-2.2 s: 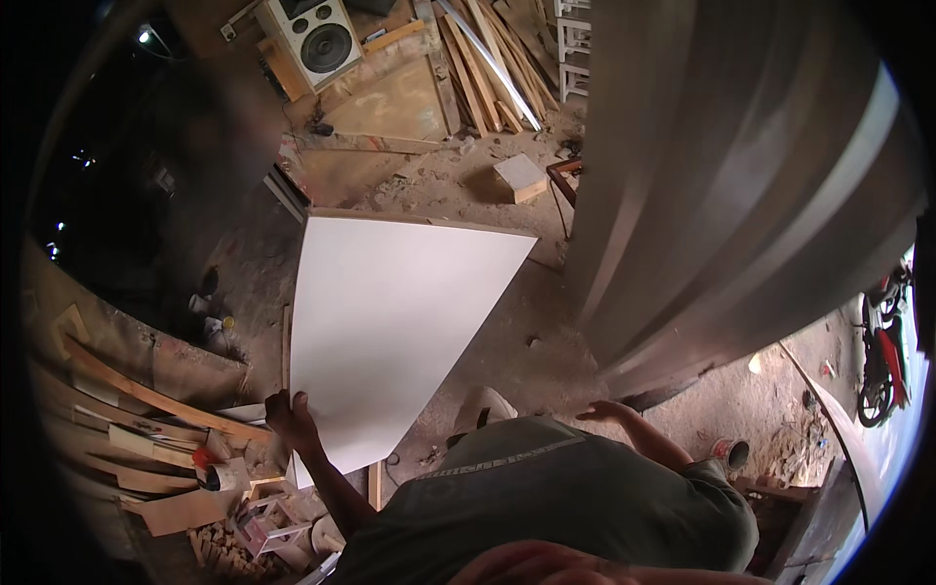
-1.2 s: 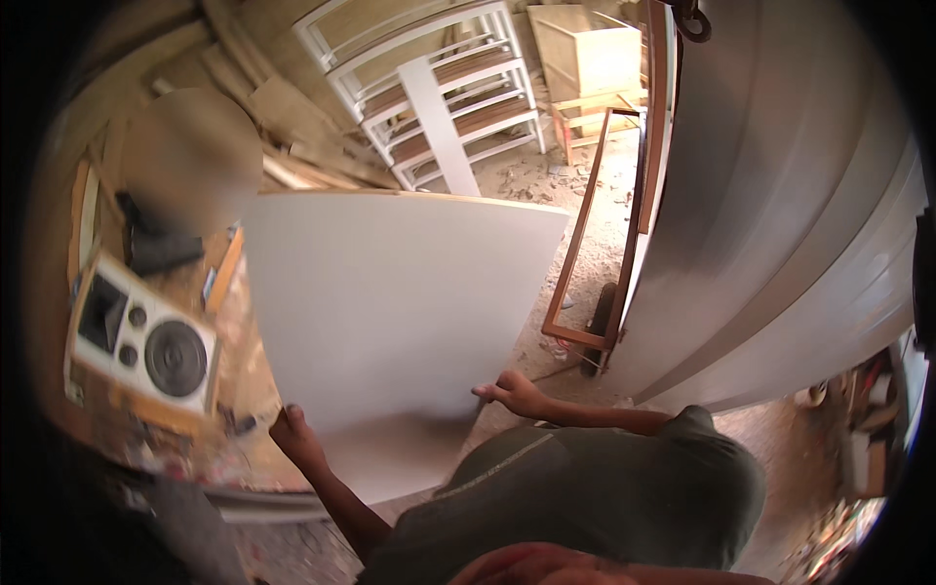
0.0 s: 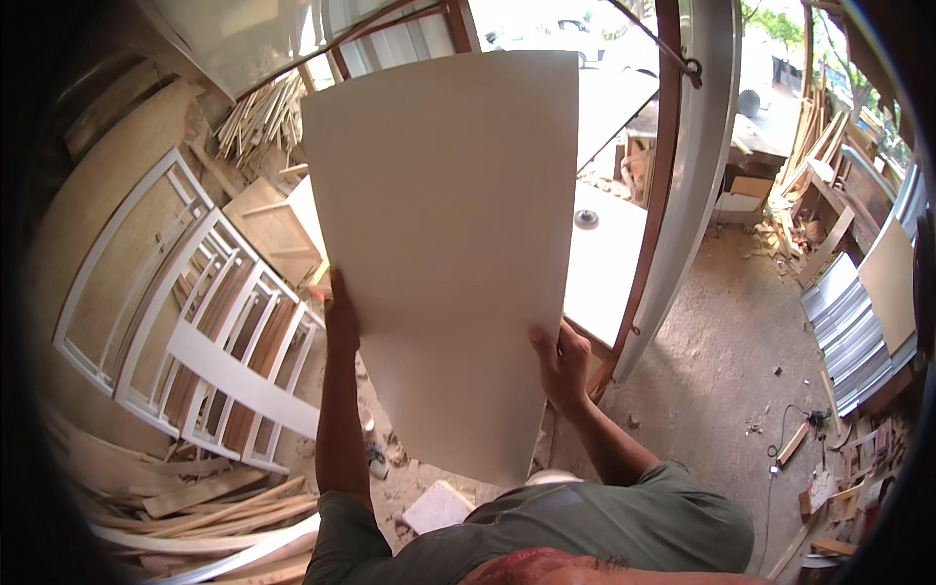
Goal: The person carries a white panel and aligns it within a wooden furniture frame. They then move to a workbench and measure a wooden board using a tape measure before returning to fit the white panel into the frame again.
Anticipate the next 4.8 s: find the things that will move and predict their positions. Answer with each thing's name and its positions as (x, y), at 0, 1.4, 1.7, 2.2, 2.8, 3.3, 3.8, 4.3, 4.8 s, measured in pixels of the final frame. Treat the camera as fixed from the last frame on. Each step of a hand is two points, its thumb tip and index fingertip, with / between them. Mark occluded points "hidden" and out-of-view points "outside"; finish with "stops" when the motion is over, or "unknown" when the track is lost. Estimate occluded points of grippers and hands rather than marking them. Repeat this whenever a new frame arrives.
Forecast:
white rectangular panel: (446, 256) (540, 193) (542, 201) (547, 205) (547, 196) (558, 188) (566, 194) (558, 203) (555, 192)
left hand: (334, 270)/(360, 280) (452, 169)/(474, 200) (460, 171)/(471, 204) (473, 172)/(497, 195) (469, 166)/(492, 187) (482, 165)/(504, 186) (488, 168)/(500, 195) (476, 163)/(488, 192) (479, 167)/(488, 196)
right hand: (534, 327)/(536, 331) (608, 246)/(611, 265) (617, 248)/(623, 263) (638, 242)/(639, 257) (642, 241)/(653, 244) (649, 242)/(656, 244) (644, 254)/(655, 255) (629, 245)/(642, 254) (629, 248)/(639, 245)

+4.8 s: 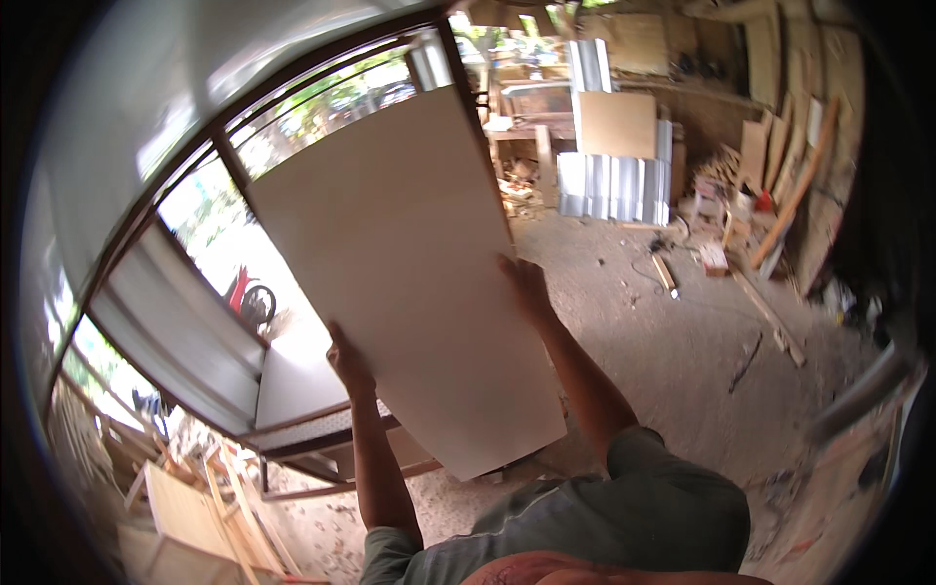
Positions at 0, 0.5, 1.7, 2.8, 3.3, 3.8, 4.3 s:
left hand: (333, 322)/(359, 342) (325, 288)/(319, 297) (268, 190)/(281, 184) (342, 339)/(367, 344) (343, 345)/(367, 349) (355, 345)/(376, 361) (351, 348)/(373, 354)
right hand: (500, 269)/(502, 263) (512, 248)/(509, 256) (521, 253)/(523, 258) (490, 223)/(481, 223) (496, 231)/(485, 228) (509, 230)/(498, 215) (509, 231)/(498, 227)

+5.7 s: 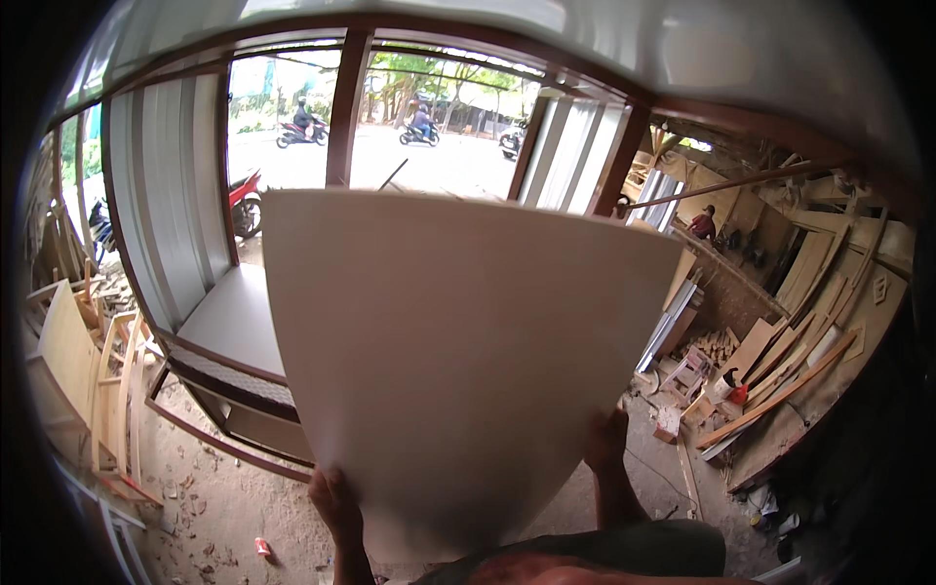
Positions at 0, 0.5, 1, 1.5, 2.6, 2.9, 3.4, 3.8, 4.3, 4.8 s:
white rectangular panel: (465, 366) (468, 400) (405, 433) (412, 421) (403, 393) (429, 381) (440, 391) (472, 373) (439, 334) (412, 300)
left hand: (328, 468)/(346, 469) (341, 511)/(354, 505) (243, 457)/(283, 455) (255, 394)/(296, 410) (250, 383)/(285, 386) (269, 367)/(297, 371) (278, 372)/(302, 388) (326, 350)/(333, 353) (303, 284)/(303, 282) (332, 260)/(326, 257)
right hand: (582, 408)/(579, 420) (623, 471)/(613, 461) (708, 440)/(698, 393) (718, 404)/(708, 365) (701, 412)/(677, 380) (682, 421)/(675, 364) (646, 400)/(628, 357) (610, 357)/(644, 340) (538, 384)/(561, 373) (471, 450)/(481, 446)

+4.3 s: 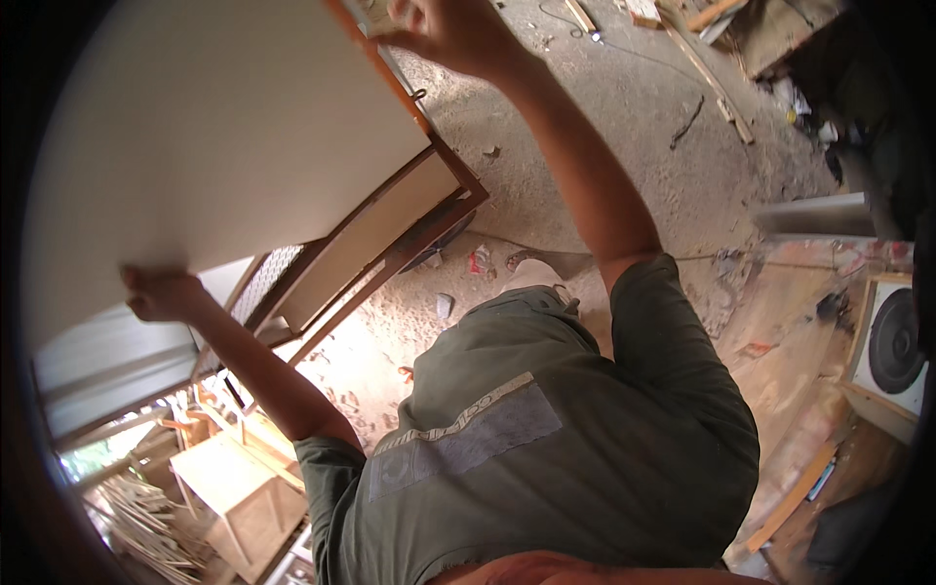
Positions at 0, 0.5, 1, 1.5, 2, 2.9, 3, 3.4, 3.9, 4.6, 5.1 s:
white rectangular panel: (212, 139) (201, 129) (234, 148) (271, 85) (262, 83) (198, 138) (197, 137) (197, 130) (166, 109) (95, 145) (105, 165)
left hand: (126, 271)/(133, 259) (107, 239)/(119, 227) (118, 223)/(117, 223) (96, 204)/(109, 196) (94, 212)/(110, 218) (79, 249)/(86, 225) (77, 253)/(86, 226) (78, 244)/(90, 221) (81, 254)/(91, 230) (87, 315)/(94, 289) (123, 357)/(130, 331)
right hand: (366, 51)/(394, 13) (428, 154)/(436, 142) (416, 149)/(429, 133) (424, 137)/(436, 123) (421, 134)/(429, 125) (431, 152)/(423, 142) (431, 154)/(423, 144) (420, 176)/(415, 153) (381, 118)/(397, 91) (360, 148)/(374, 152) (416, 225)/(427, 227)

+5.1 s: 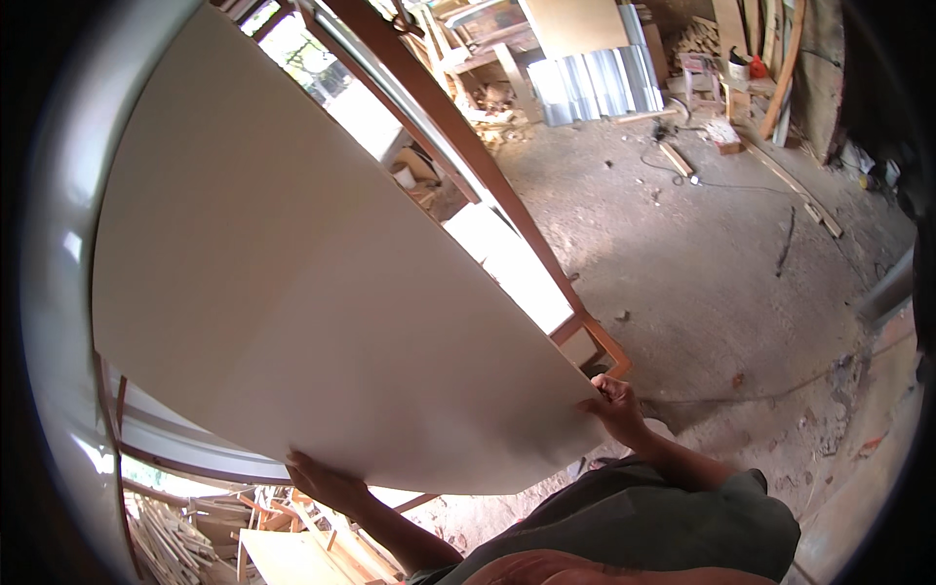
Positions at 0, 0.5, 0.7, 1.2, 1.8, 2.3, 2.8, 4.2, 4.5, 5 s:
white rectangular panel: (300, 292) (498, 353) (675, 344) (685, 167) (625, 7) (509, 20) (436, 80) (379, 141) (380, 144) (377, 118)
left hand: (287, 452)/(291, 432) (470, 454)/(463, 440) (615, 404)/(600, 392) (713, 251)/(693, 245) (599, 43)/(590, 45) (529, 77)/(536, 81) (450, 116)/(459, 121) (384, 175)/(392, 178) (377, 166)/(376, 174) (394, 128)/(386, 136)
right hand: (581, 395)/(589, 396) (718, 343)/(729, 332) (798, 298)/(804, 285) (833, 219)/(846, 225) (727, 37)/(729, 44) (574, 24)/(576, 33) (477, 71)/(481, 76) (399, 137)/(404, 136) (403, 119)/(406, 120) (425, 131)/(423, 129)

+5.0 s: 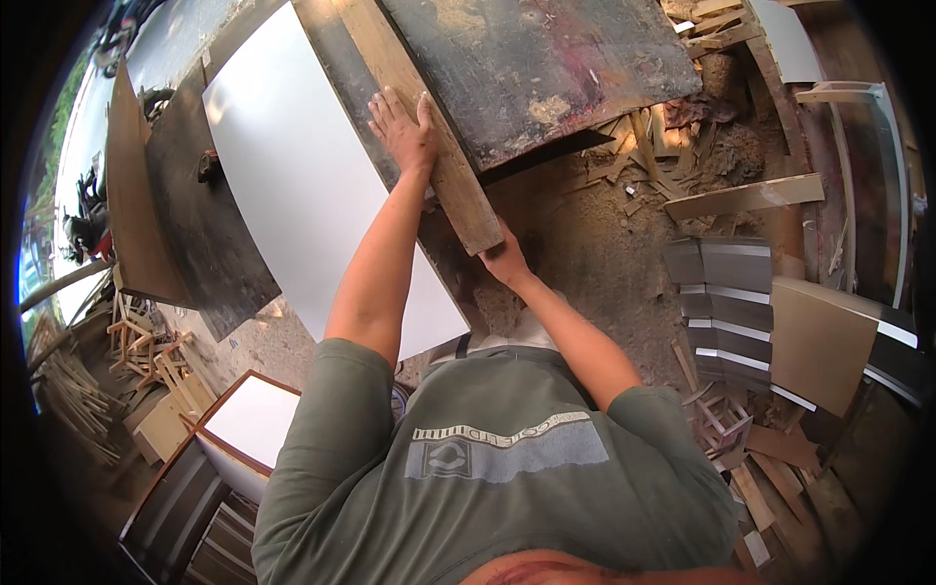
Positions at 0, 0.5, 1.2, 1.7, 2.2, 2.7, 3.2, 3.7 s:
long wooden plank: (414, 99) (422, 122) (426, 126) (430, 129) (429, 134) (432, 139) stops
right hand: (476, 247)/(482, 216) (481, 249)/(479, 235) (476, 185)/(468, 187) (480, 182)/(474, 187) (469, 185)/(464, 184) (471, 185)/(465, 184) (472, 185)/(464, 184) (515, 197)/(500, 201)

